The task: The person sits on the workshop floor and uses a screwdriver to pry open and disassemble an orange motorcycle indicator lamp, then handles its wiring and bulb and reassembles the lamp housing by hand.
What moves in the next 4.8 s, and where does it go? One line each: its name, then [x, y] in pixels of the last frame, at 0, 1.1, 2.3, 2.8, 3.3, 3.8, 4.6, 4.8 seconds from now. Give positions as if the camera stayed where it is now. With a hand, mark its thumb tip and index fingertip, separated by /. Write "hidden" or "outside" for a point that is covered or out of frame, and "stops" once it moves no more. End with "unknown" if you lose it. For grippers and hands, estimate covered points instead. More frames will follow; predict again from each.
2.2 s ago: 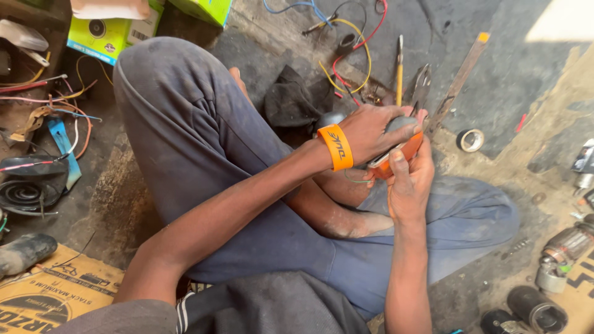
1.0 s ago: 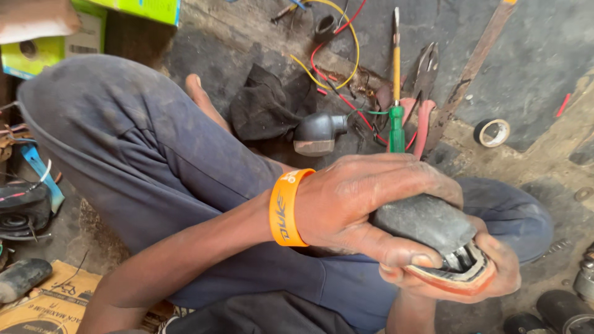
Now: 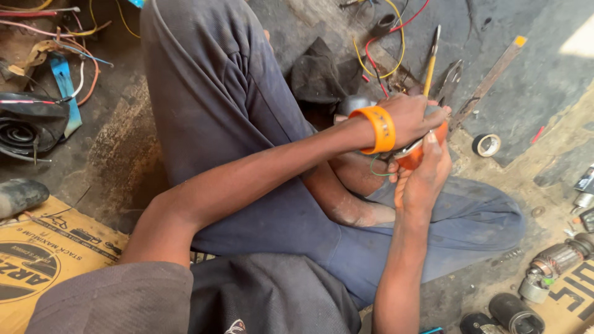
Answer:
orange indicator lamp with reflector and green wire: [422, 147] [520, 196] [480, 169] [475, 165] [472, 163] [463, 165] [458, 158] [456, 156]
dark grey lamp housing cover: [429, 118] [488, 167] [418, 119] [426, 133] [405, 114] [397, 122] hidden hidden
left hand: [452, 114]/[424, 120] [494, 171]/[500, 140] [438, 80]/[434, 118] [445, 78]/[455, 134] [423, 123]/[403, 106] [390, 133]/[394, 112] [430, 175]/[417, 163] [425, 164]/[419, 156]
right hand: [434, 137]/[422, 121] [477, 196]/[530, 184] [509, 184]/[499, 132] [502, 179]/[489, 135] [495, 180]/[492, 131] [483, 182]/[480, 128] [479, 174]/[470, 127] [475, 172]/[467, 127]

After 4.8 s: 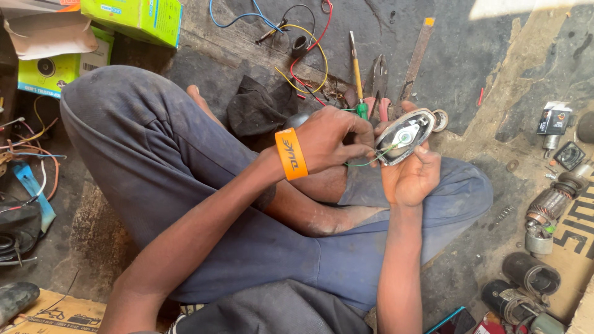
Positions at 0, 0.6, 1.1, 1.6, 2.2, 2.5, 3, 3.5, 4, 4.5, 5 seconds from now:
orange indicator lamp with reflector and green wire: [405, 137] [400, 134] [397, 133] [399, 129] [395, 131] [393, 129] [386, 124] [381, 125] [382, 125] [376, 124] [377, 132]
left hand: [371, 156]/[364, 149] [369, 152]/[353, 144] [351, 152]/[345, 143] [364, 142]/[357, 139] [358, 155]/[357, 149] [363, 144]/[356, 135] [361, 139]/[355, 135] [360, 130]/[355, 125] [366, 140]/[364, 121] [360, 135]/[370, 94] [353, 126]/[345, 115]
right hand: [424, 148]/[407, 106] [426, 141]/[401, 102] [421, 139]/[397, 101] [421, 134]/[399, 100] [416, 135]/[399, 98] [411, 136]/[400, 100] [397, 133]/[398, 95] [392, 131]/[388, 97] [397, 133]/[388, 100] [388, 132]/[382, 100] [378, 142]/[381, 110]

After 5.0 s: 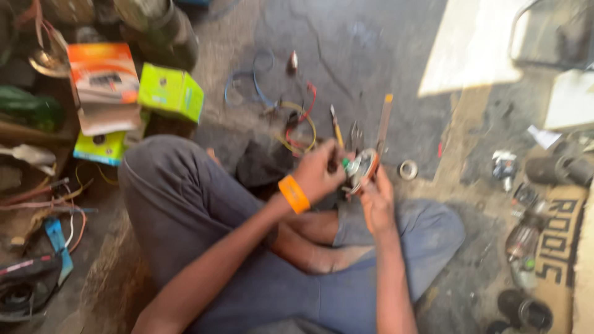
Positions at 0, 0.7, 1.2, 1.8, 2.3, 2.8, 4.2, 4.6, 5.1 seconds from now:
orange indicator lamp with reflector and green wire: [363, 171] [361, 183] [382, 164] [340, 132] [319, 118] [309, 124] [337, 145] [347, 153] [319, 118]
green-handled screwdriver with yellow shaft: [340, 141] [340, 141] [340, 141] [340, 141] [344, 141] [392, 131] [393, 127] [376, 138] [425, 100]
left hand: [343, 167]/[336, 159] [324, 136]/[322, 126] [313, 121]/[311, 114] [345, 134]/[337, 119] [336, 119]/[325, 113] [314, 122]/[315, 105] [355, 142]/[359, 142] [365, 163]/[363, 158] [336, 104]/[337, 100]
right hand: [365, 178]/[364, 155] [380, 174]/[356, 154] [402, 162]/[374, 152] [359, 136]/[342, 134] [346, 168]/[354, 157] [417, 152]/[422, 152] [427, 90]/[431, 86] [398, 93]/[400, 93] [446, 95]/[451, 91]

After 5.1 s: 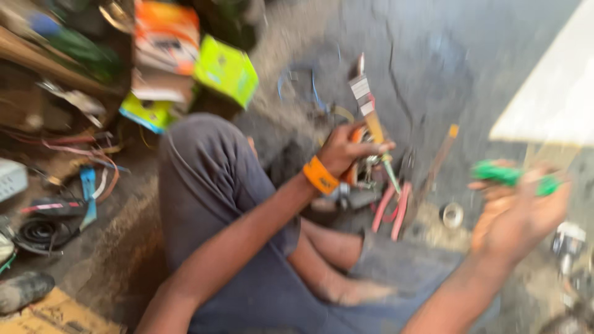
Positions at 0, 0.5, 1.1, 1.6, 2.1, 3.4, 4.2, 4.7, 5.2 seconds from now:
orange indicator lamp with reflector and green wire: [357, 155] [338, 142] [342, 148] [336, 148] [331, 156] [365, 183] [363, 185] [359, 185] [360, 195]
green-handled screwdriver with yellow shaft: [497, 173] [377, 139] [368, 131] [359, 138] [350, 153] [488, 217] [485, 216] [461, 205] [440, 217]
left hand: [383, 146]/[385, 140] [352, 116]/[354, 115] [356, 127]/[354, 120] [359, 134]/[353, 131] [355, 145]/[353, 139] [385, 167]/[384, 166] [379, 164]/[378, 165] [364, 156]/[371, 165] [376, 185]/[370, 190]
right hand: [528, 174]/[535, 170] [415, 161]/[436, 151] [408, 145]/[401, 155] [389, 162]/[370, 173] [375, 174]/[357, 189] [554, 222]/[588, 222] [550, 215]/[553, 212] [568, 216]/[540, 210] [557, 226]/[520, 231]

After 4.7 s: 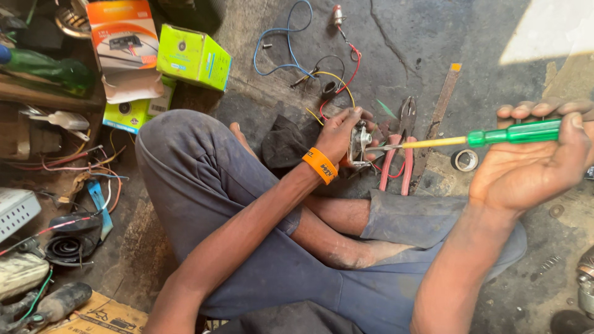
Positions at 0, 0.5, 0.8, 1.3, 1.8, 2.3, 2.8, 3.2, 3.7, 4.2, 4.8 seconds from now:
orange indicator lamp with reflector and green wire: [359, 142] [362, 153] [366, 157] [387, 233] [380, 244] [384, 225] [379, 236] [374, 245] [369, 241] [365, 245] [366, 250]
green-handled screwdriver with yellow shaft: [462, 140] [440, 159] [443, 153] [481, 268] [461, 303] [454, 271] [467, 306] [470, 319] [445, 311] [433, 332] [439, 332]
left hand: [359, 110]/[368, 119] [377, 139]/[372, 145] [377, 143]/[372, 148] [408, 221]/[398, 221] [395, 238]/[389, 233] [399, 222]/[393, 218] [394, 228]/[390, 223] [388, 241]/[383, 238] [384, 237]/[380, 233] [381, 240]/[377, 237] [382, 242]/[378, 239]
right hand: [592, 129]/[559, 129] [574, 141]/[532, 155] [559, 125]/[527, 140] outside outside [540, 317]/[523, 320] outside outside outside/[456, 311] outside outside

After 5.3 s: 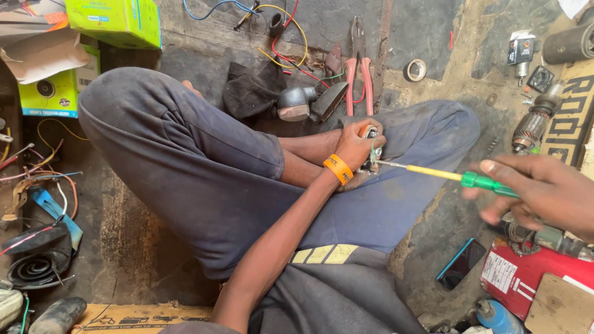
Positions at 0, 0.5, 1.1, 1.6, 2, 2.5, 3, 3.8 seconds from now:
green-handled screwdriver with yellow shaft: [455, 176] [454, 181] [456, 172] [461, 171] [461, 181] [462, 174] [463, 172] [553, 113]
left hand: [386, 140]/[381, 138] [385, 137]/[380, 136] [384, 134]/[381, 132] [384, 134]/[381, 133] [385, 134]/[382, 133] [387, 136]/[383, 133] [388, 138]/[385, 136] [390, 127]/[385, 124]
right hand: [478, 178]/[470, 165] [482, 188]/[482, 186] [487, 184]/[483, 167] [503, 191]/[502, 169] [497, 197]/[496, 162] [500, 188]/[492, 165] [495, 190]/[492, 161] [547, 124]/[538, 114]

